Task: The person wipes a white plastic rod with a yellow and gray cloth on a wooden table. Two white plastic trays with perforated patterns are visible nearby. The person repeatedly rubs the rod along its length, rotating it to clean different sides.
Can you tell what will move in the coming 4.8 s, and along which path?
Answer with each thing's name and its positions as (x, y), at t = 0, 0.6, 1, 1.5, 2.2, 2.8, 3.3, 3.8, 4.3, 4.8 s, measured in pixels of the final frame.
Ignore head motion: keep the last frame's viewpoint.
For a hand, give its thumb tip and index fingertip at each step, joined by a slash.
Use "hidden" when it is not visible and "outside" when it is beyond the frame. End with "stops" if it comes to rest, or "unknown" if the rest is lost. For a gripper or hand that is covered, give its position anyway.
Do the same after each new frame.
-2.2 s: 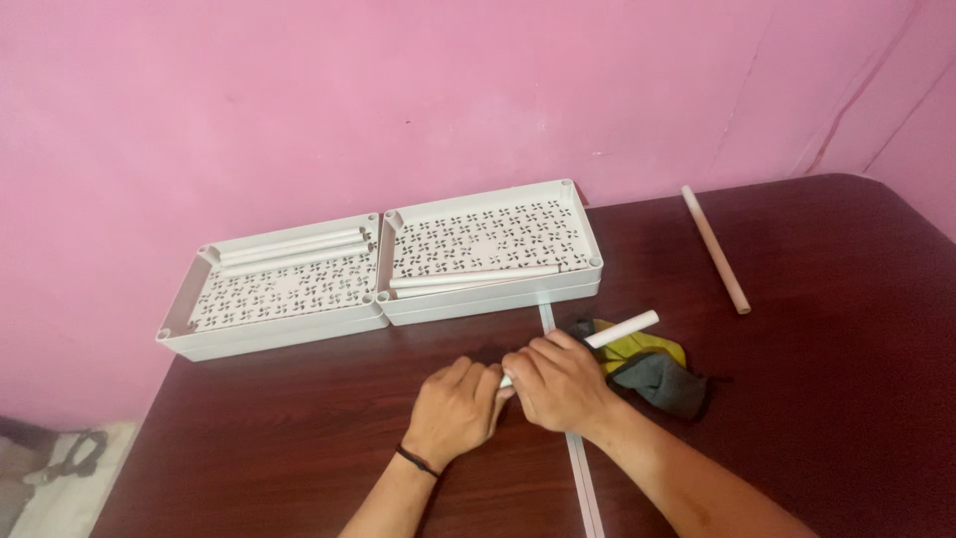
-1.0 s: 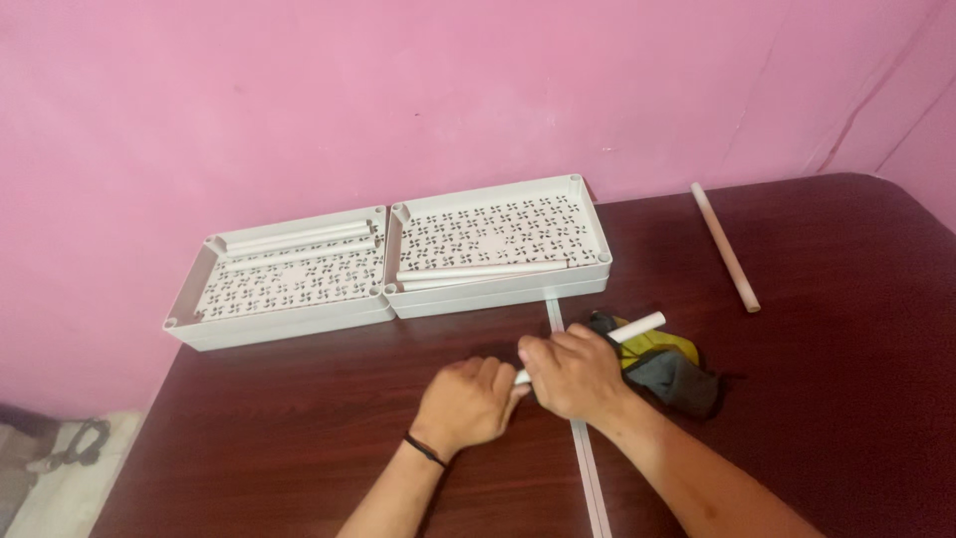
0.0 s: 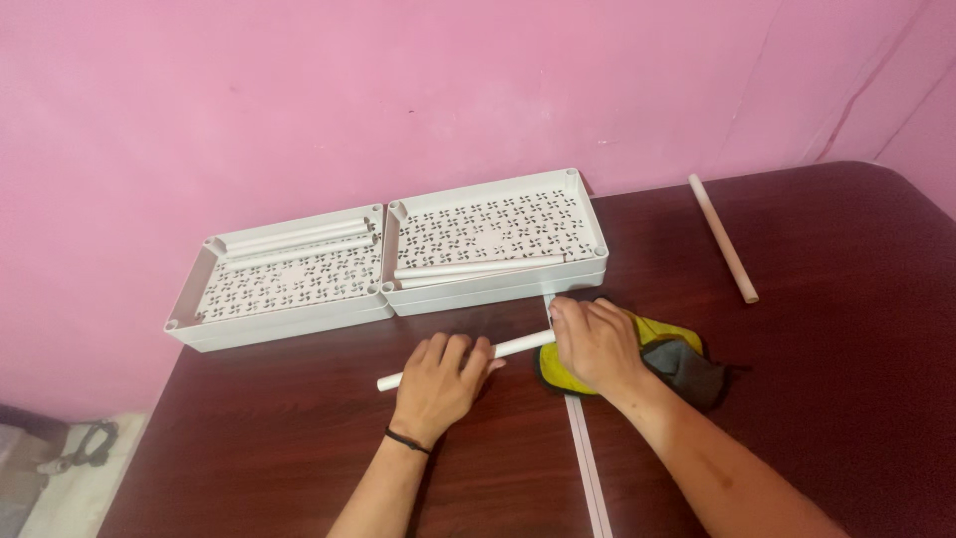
white plastic rod: (494, 351) (530, 331) (513, 338) (516, 329) stops
yellow and gray cloth: (645, 354) (650, 350) (642, 348) (632, 350) (630, 345) (622, 351) stops
left hand: (497, 360)/(483, 340) (491, 357)/(472, 338) (497, 358)/(481, 341) (493, 354)/(476, 347) (488, 352)/(469, 360) (484, 351)/(466, 365) (485, 350)/(459, 366) (495, 353)/(469, 359) (488, 356)/(474, 348) (490, 357)/(476, 350)
right hand: (557, 311)/(558, 308) (585, 289)/(584, 285) (511, 352)/(513, 337) (518, 350)/(508, 337) (538, 331)/(524, 315) (553, 312)/(547, 301) (556, 312)/(546, 296) (534, 332)/(518, 322) stops

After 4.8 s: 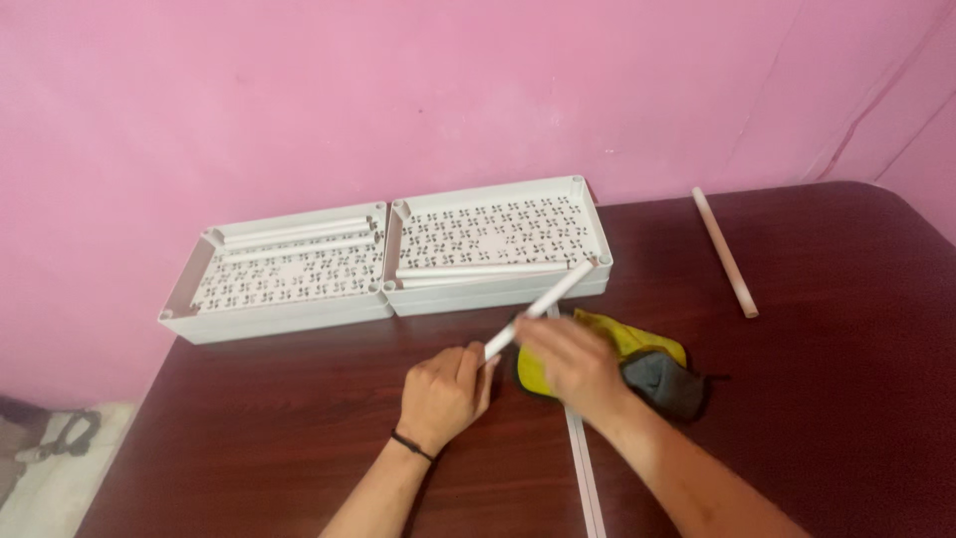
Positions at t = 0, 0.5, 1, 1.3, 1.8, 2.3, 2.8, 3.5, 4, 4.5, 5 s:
white plastic rod: (511, 332) (516, 326) (512, 337) (520, 339) (517, 336) (514, 330) (516, 329) (529, 349) stops
left hand: (491, 359)/(477, 352) (482, 361)/(488, 333) (482, 360)/(477, 345) (482, 352)/(473, 365) (482, 354)/(470, 362) (488, 356)/(473, 356) (489, 356)/(474, 354) (506, 374)/(486, 353) (493, 360)/(480, 351) (506, 368)/(486, 361) (499, 363)/(483, 354)
right hand: (532, 338)/(516, 330) (519, 349)/(502, 337) (527, 350)/(507, 329) (518, 352)/(496, 327) (530, 328)/(517, 312) (534, 325)/(528, 303) (542, 317)/(534, 301) (525, 330)/(516, 320) (521, 344)/(506, 331) (521, 347)/(510, 338) (534, 330)/(527, 328)

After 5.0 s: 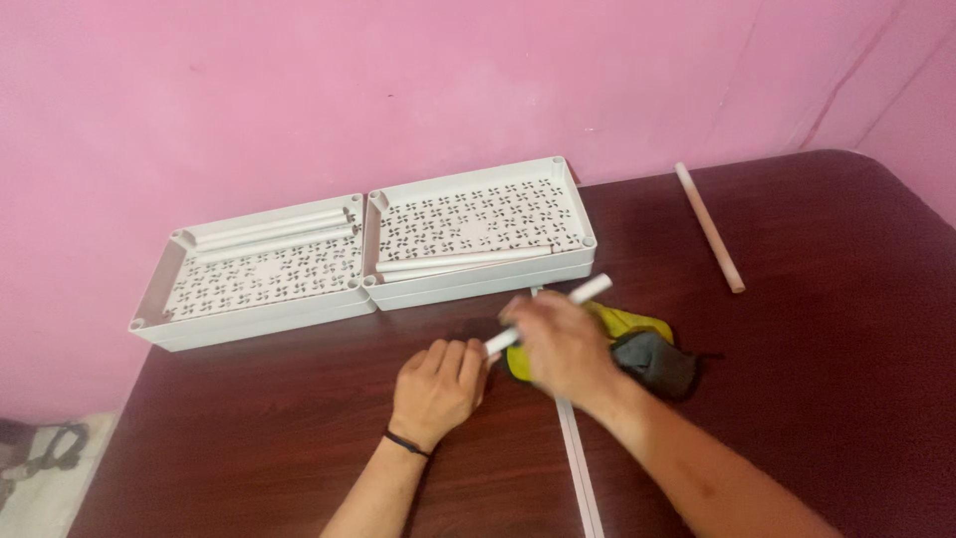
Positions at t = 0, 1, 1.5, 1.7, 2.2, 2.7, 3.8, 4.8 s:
white plastic rod: (515, 333) (520, 333) (506, 326) (507, 321) (508, 320) (510, 322) (500, 317) (381, 304)
yellow and gray cloth: (612, 347) (612, 346) (614, 345) (605, 343) (594, 348) (599, 344) (593, 330) (595, 347)
left hand: (489, 353)/(472, 344) (496, 359)/(475, 345) (481, 346)/(472, 342) (477, 346)/(467, 343) (485, 356)/(471, 350) (482, 355)/(468, 347) (477, 343)/(459, 334) (406, 317)/(363, 296)
right hand: (523, 317)/(516, 316) (521, 325)/(513, 318) (528, 318)/(512, 305) (497, 348)/(487, 339) (504, 354)/(492, 343) (508, 343)/(498, 337) (572, 280)/(574, 260) (515, 334)/(513, 324)

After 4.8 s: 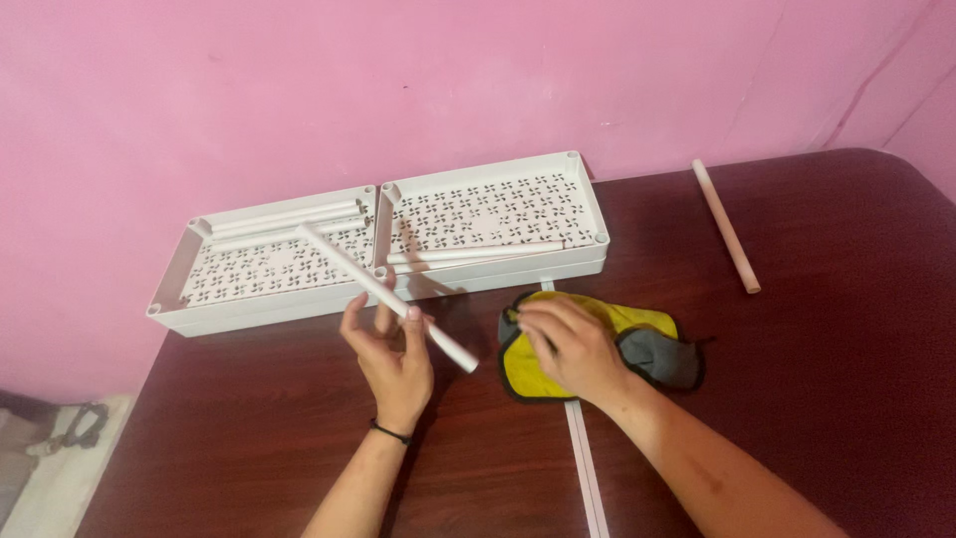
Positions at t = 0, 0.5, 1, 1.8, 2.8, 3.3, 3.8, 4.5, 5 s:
white plastic rod: (388, 296) (518, 322) (518, 320) (534, 330) (523, 347) (513, 335) (500, 310) stops
yellow and gray cloth: (602, 342) (596, 340) (597, 339) (619, 332) (610, 345) (609, 336) (575, 339) (599, 342) (601, 337)
left hand: (413, 309)/(370, 287) (499, 344)/(488, 340) (486, 343)/(476, 348) (502, 352)/(478, 362) (499, 360)/(477, 369) (488, 353)/(464, 355) (472, 337)/(459, 337) (479, 331)/(459, 342) (477, 331)/(457, 342)
right hand: (522, 328)/(520, 317) (519, 341)/(499, 316) (511, 346)/(491, 323) (514, 331)/(526, 324) (517, 328)/(541, 346) (519, 315)/(537, 327) (484, 362)/(484, 339) (543, 317)/(512, 291) (557, 308)/(530, 271)

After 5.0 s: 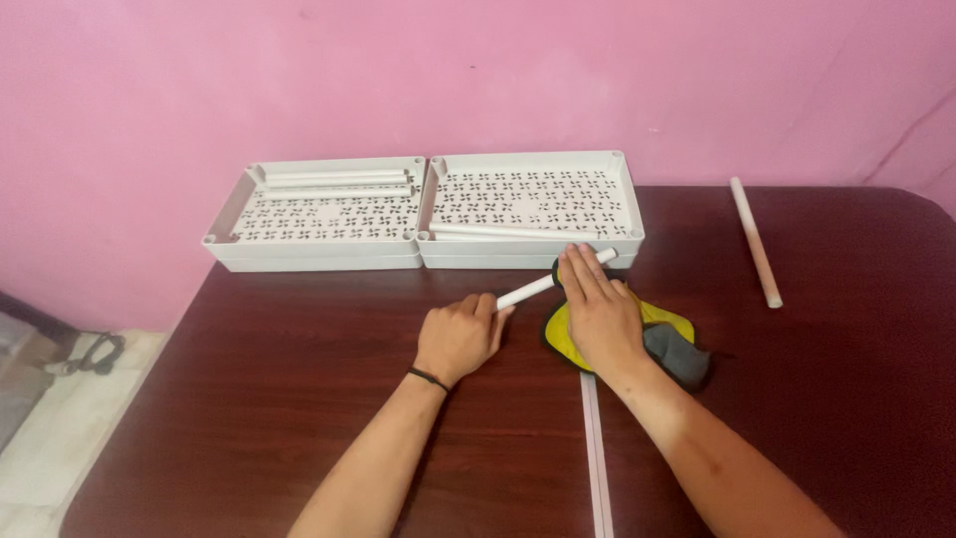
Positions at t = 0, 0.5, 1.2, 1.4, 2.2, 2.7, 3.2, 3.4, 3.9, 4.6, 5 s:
white plastic rod: (527, 291) (528, 284) (530, 299) (525, 297) (508, 261) (512, 278) (510, 282) (509, 281) (501, 284) (513, 300) (518, 305)
yellow and gray cloth: (624, 332) (627, 317) (627, 330) (623, 330) (573, 321) (573, 326) (584, 324) (578, 326) (572, 324) (593, 337) (597, 335)
left hand: (507, 309)/(486, 317) (509, 307)/(486, 314) (509, 316)/(488, 319) (508, 316)/(486, 321) (487, 276)/(469, 277) (492, 293)/(465, 302) (492, 298)/(467, 304) (495, 295)/(464, 306) (489, 296)/(459, 307) (487, 310)/(464, 306) (479, 305)/(464, 310)
right hand: (585, 299)/(565, 260) (578, 311)/(541, 277) (551, 313)/(523, 282) (564, 310)/(534, 279) (522, 266)/(512, 236) (521, 286)/(506, 261) (504, 306)/(490, 270) (518, 289)/(509, 255) (530, 273)/(529, 253) (493, 309)/(489, 288) (496, 306)/(499, 291)

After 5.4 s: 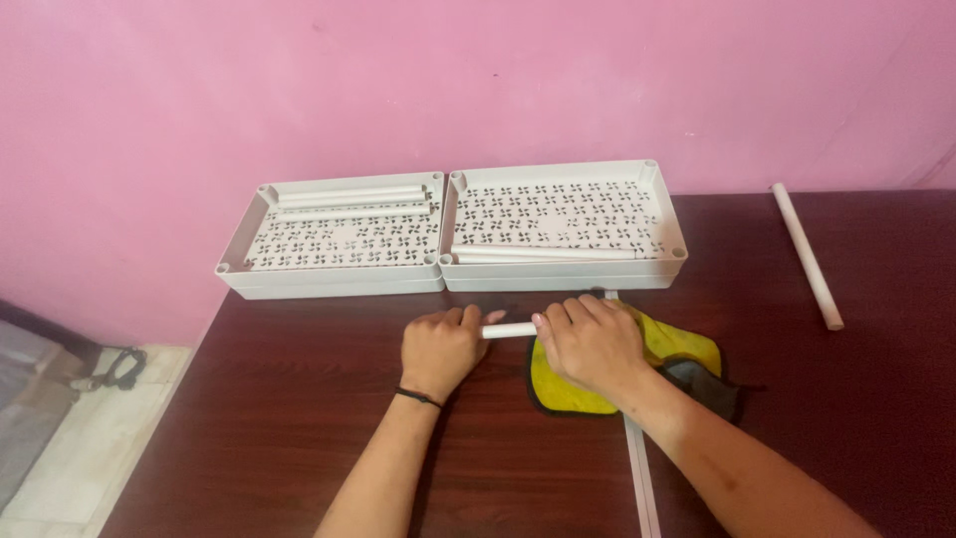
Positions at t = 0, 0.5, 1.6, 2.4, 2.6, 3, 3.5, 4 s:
white plastic rod: (526, 329) (526, 329) (527, 319) (538, 324) (544, 327) (550, 327) (547, 328) (556, 334)
left hand: (495, 316)/(467, 331) (514, 342)/(463, 334) (522, 348)/(466, 329) (527, 353)/(482, 330) (540, 353)/(490, 328) (546, 366)/(495, 335) (545, 374)/(498, 335) (552, 383)/(501, 344)
right hand: (537, 317)/(560, 327) (539, 318)/(560, 328) (564, 290)/(576, 301) (550, 307)/(567, 313) (542, 316)/(558, 322) (546, 312)/(562, 322) (552, 311)/(568, 320) (551, 319)/(571, 330)

